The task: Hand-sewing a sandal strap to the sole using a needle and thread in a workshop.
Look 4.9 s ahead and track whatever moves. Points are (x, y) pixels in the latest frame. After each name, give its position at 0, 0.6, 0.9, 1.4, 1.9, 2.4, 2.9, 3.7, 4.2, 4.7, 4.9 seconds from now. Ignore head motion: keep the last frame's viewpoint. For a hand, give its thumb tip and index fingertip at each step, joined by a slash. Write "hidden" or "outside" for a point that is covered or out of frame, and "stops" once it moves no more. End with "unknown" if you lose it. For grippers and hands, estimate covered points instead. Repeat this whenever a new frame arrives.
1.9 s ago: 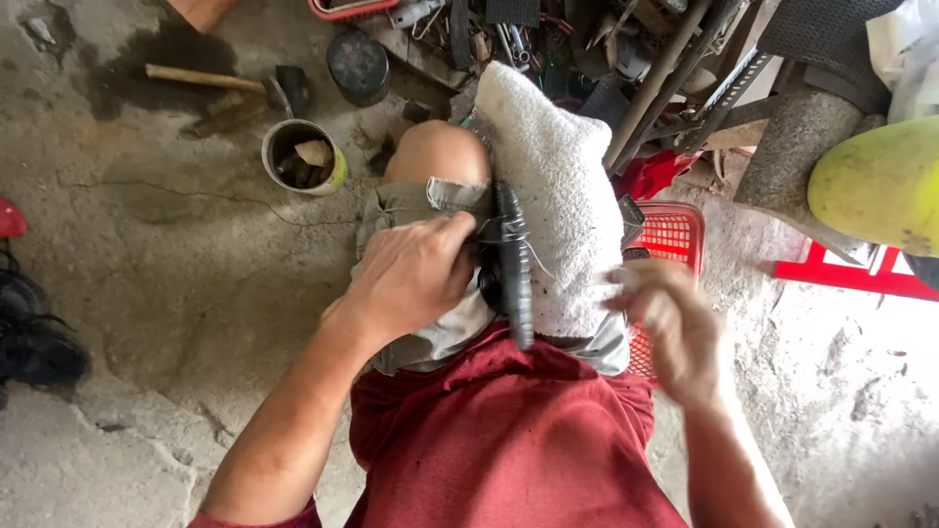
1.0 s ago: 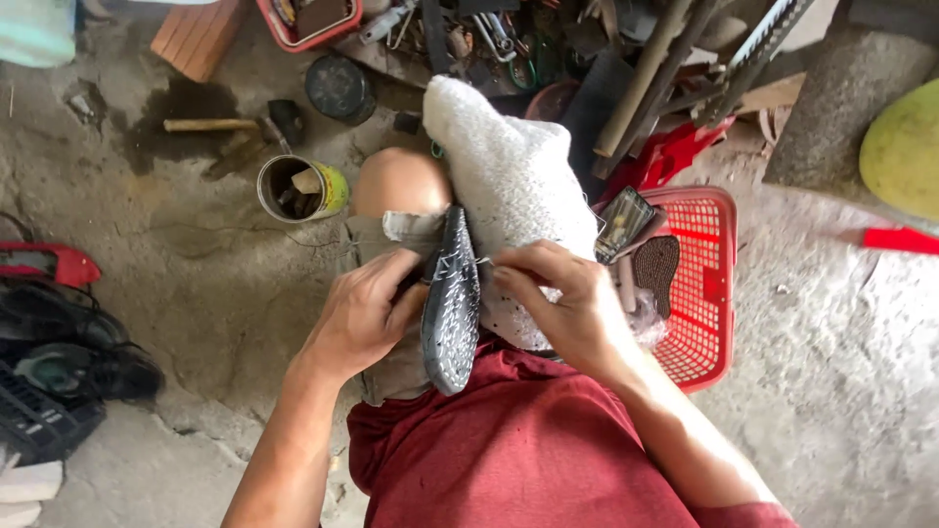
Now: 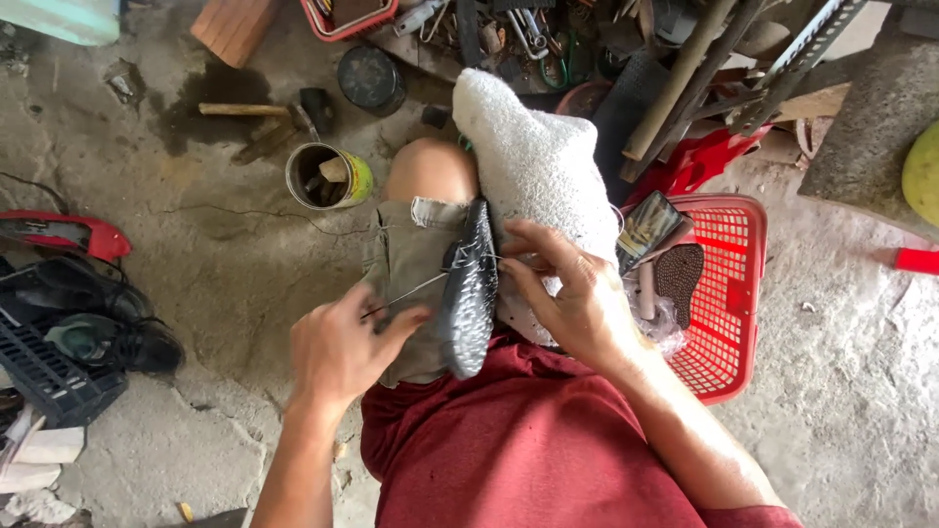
black sandal with white stitching: (469, 287) (488, 283) (482, 281) (511, 287) (522, 285) (521, 286) (479, 285) (489, 292) (539, 265) (554, 275) (551, 279)
sewing awl needle: (373, 311) (391, 318) (434, 292) (459, 325) (501, 308) (518, 287) (422, 339) (491, 325) (537, 316) (502, 306) (487, 302)
white thread: (423, 286) (496, 282) (449, 276) (475, 278) (501, 270) (489, 246) (492, 284) (479, 284) stops
left hand: (430, 317)/(375, 327) (426, 298)/(426, 311) (455, 286)/(449, 258) (484, 310)/(490, 325) (489, 305)/(499, 294) (490, 281)/(502, 273) (463, 327)/(469, 325) (509, 330)/(515, 315) (529, 310)/(548, 305) (431, 314)/(425, 276) (463, 359)/(466, 304)
right hand: (512, 266)/(502, 223) (548, 311)/(563, 237) (464, 368)/(478, 266) (540, 337)/(515, 259) (554, 331)/(558, 269) (561, 327)/(566, 266) (560, 365)/(534, 284) (541, 388)/(532, 258) (610, 341)/(592, 329) (619, 317)/(585, 346) (617, 315)/(592, 378)

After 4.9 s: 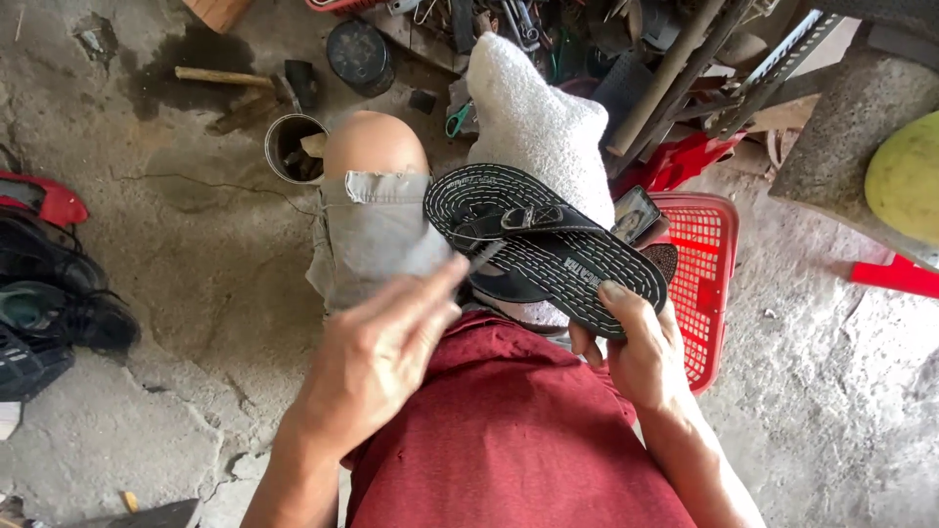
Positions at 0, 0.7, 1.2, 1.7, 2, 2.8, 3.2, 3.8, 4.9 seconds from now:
black sandal with white stitching: (544, 248) (552, 245) (552, 249) (527, 257) (521, 255) (458, 271) (464, 271) (470, 270) (486, 267)
sewing awl needle: (481, 260) (524, 253) (520, 257) (509, 246) (508, 249) (425, 257) (434, 260) (348, 312) (417, 283)
white thread: (469, 235) (469, 235) hidden hidden hidden (529, 264) (499, 244) (411, 274) (435, 269)
left hand: (452, 317)/(460, 259) (498, 292)/(522, 247) (499, 289)/(526, 247) (478, 267)/(508, 260) (491, 260)/(513, 260) (433, 257)/(433, 276) (448, 264)/(431, 273) (397, 314)/(343, 330) (438, 276)/(416, 303)
right hand: (607, 286)/(578, 350) (607, 289)/(588, 335) (581, 296)/(579, 263) (551, 314)/(569, 259) (540, 313)/(558, 254) (546, 294)/(529, 296) (511, 259)/(501, 232) (516, 271)/(496, 263) (525, 326)/(535, 258)

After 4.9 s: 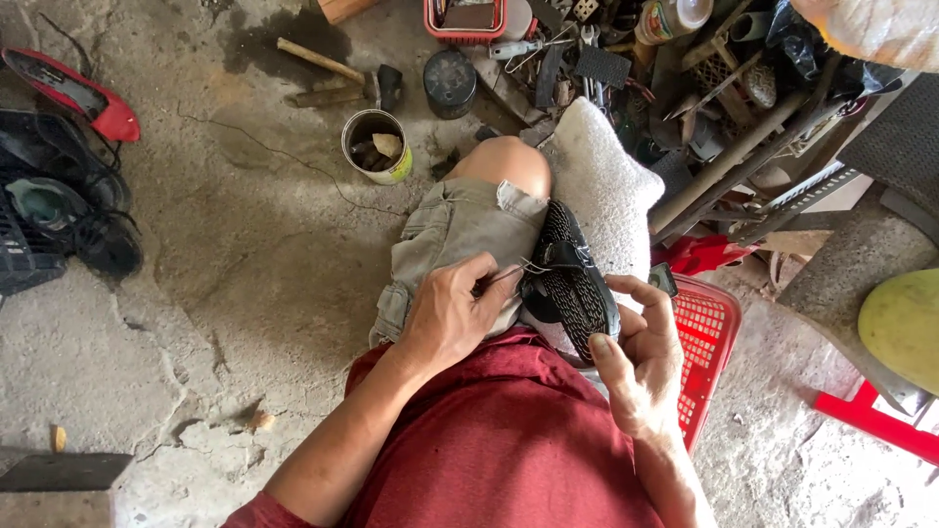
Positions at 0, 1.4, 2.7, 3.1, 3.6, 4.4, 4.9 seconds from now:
black sandal with white stitching: (572, 279) (595, 282) (562, 283) (581, 281) (590, 285) (590, 291) (598, 287)
sewing awl needle: (493, 279) (555, 281) (533, 318) (554, 327) (577, 330) (588, 289) (598, 288)
white thread: (530, 267) (548, 260) (597, 284) (619, 272) hidden hidden hidden
left hand: (515, 278)/(485, 297) (533, 279)/(541, 264) (531, 310)/(552, 297) (550, 307)/(575, 299) (566, 307)/(592, 301) (549, 327)/(582, 295) (569, 314)/(598, 290)
right hand: (598, 338)/(610, 284) (658, 336)/(657, 284) (630, 291)/(610, 288) (626, 371)/(604, 264) (640, 356)/(602, 345) (641, 359)/(622, 332) (661, 357)/(635, 326)

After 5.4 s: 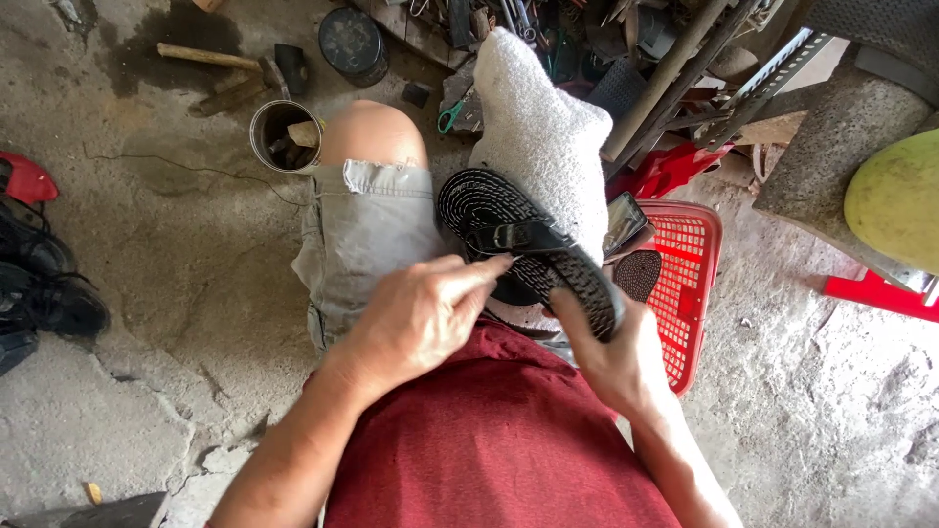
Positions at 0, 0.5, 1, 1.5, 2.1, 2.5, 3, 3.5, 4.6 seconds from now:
black sandal with white stitching: (528, 249) (507, 254) (482, 262) (470, 264) (471, 266) (465, 267) (465, 267) (479, 263) (517, 246)
sewing awl needle: (511, 260) (501, 259) hidden hidden (446, 256) (410, 274) (372, 294) (405, 277) (495, 287)
white thread: hidden hidden hidden (517, 246) (496, 248) (487, 257) (488, 270) (460, 259) (503, 254)
left hand: (485, 282)/(510, 261) (476, 274)/(506, 264) (440, 262)/(469, 255) (437, 265)/(435, 272) (453, 260)/(435, 272) (445, 291)/(393, 297) (418, 286)/(400, 307) (438, 264)/(447, 251) (482, 281)/(497, 269)
right hand: (536, 294)/(545, 293) (533, 316)/(548, 273) (485, 328)/(499, 270) (552, 270)/(571, 261) (511, 260)/(500, 244) (513, 274)/(513, 216) (522, 314)/(518, 328) (469, 338)/(505, 253) (557, 288)/(553, 313)

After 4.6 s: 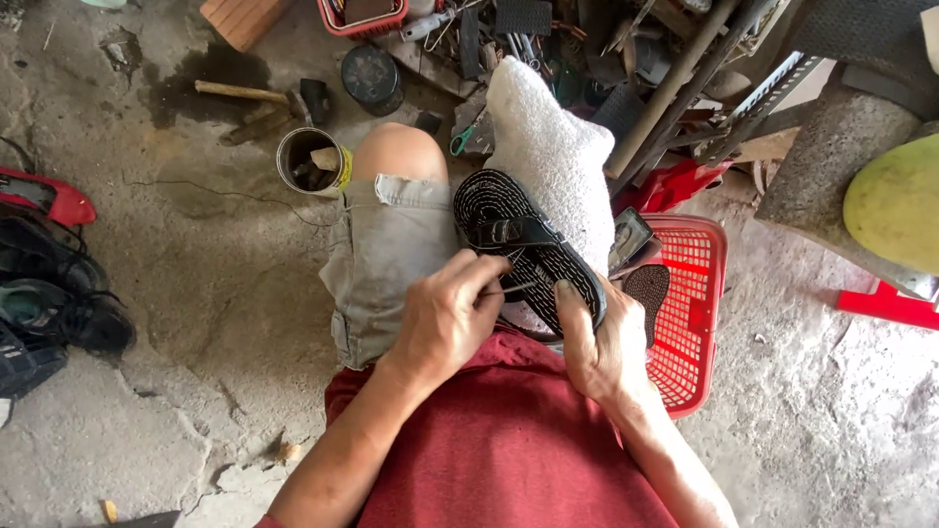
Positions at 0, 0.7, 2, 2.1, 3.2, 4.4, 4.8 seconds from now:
black sandal with white stitching: (528, 252) (528, 251) (492, 264) (493, 262) (486, 267) stops
sewing awl needle: (508, 289) (519, 279) (480, 330) (481, 332) (476, 334) (485, 332) (484, 333)
white thread: (515, 258) hidden hidden hidden (515, 259) (687, 164) (719, 228)
left hand: (496, 284)/(510, 272) (506, 275)/(511, 275) (474, 309)/(491, 298) (479, 308)/(494, 299) (481, 315)/(494, 305) (486, 318)/(495, 326) (475, 321)/(493, 322)
right hand: (566, 286)/(563, 312) (559, 288)/(556, 267) (508, 373)/(520, 254) (511, 372)/(524, 255) (773, 246)/(770, 250) (788, 133)/(780, 112) (851, 198)/(834, 203)

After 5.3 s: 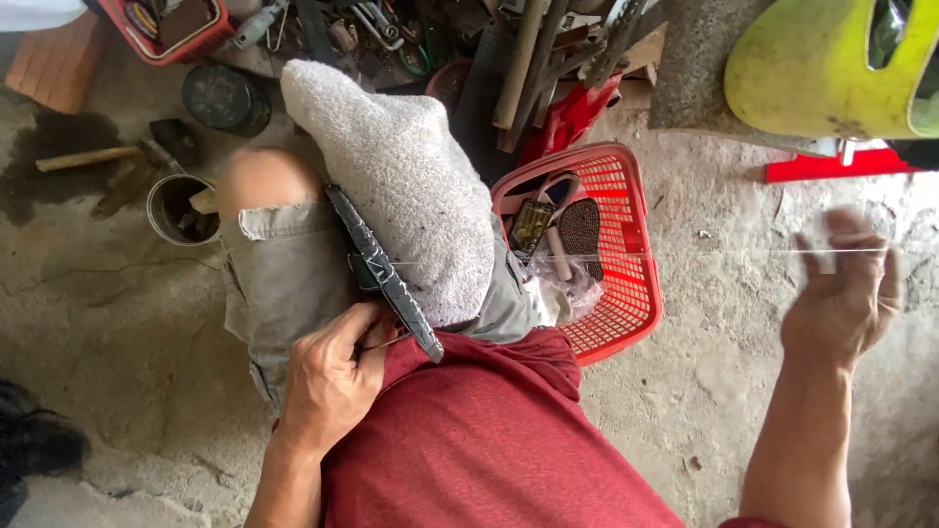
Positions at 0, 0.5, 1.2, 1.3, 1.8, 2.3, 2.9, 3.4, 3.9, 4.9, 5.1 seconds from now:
black sandal with white stitching: (381, 273) (383, 279) (377, 274) (391, 266) (415, 245) (420, 227) (423, 224) (408, 243) (378, 244) (344, 261) (345, 261)
sewing awl needle: (381, 343) (373, 352) (355, 330) (377, 315) (394, 296) (415, 254) (425, 243) (391, 254) (365, 254) hidden hidden
white thread: (704, 252) (503, 339) (488, 300) hidden hidden hidden hidden hidden (402, 245) (371, 246) (358, 261)
left hand: (383, 329)/(381, 343) (378, 332)/(381, 340) (370, 322)/(391, 304) (380, 310)/(403, 290) (381, 288)/(404, 273) (393, 317)/(411, 273) (404, 290)/(427, 248) (358, 277)/(392, 248) (344, 277)/(370, 256) (318, 274)/(323, 274) (327, 271)/(320, 284)
right hand: (874, 241)/(855, 231) (630, 360)/(628, 362) (507, 309)/(505, 346) (438, 393)/(422, 247) (462, 270)/(484, 299) (520, 203)/(484, 223) (468, 231)/(461, 245) (445, 286)/(452, 264) (398, 308)/(404, 252) (382, 274)/(371, 261) (391, 279)/(371, 281)

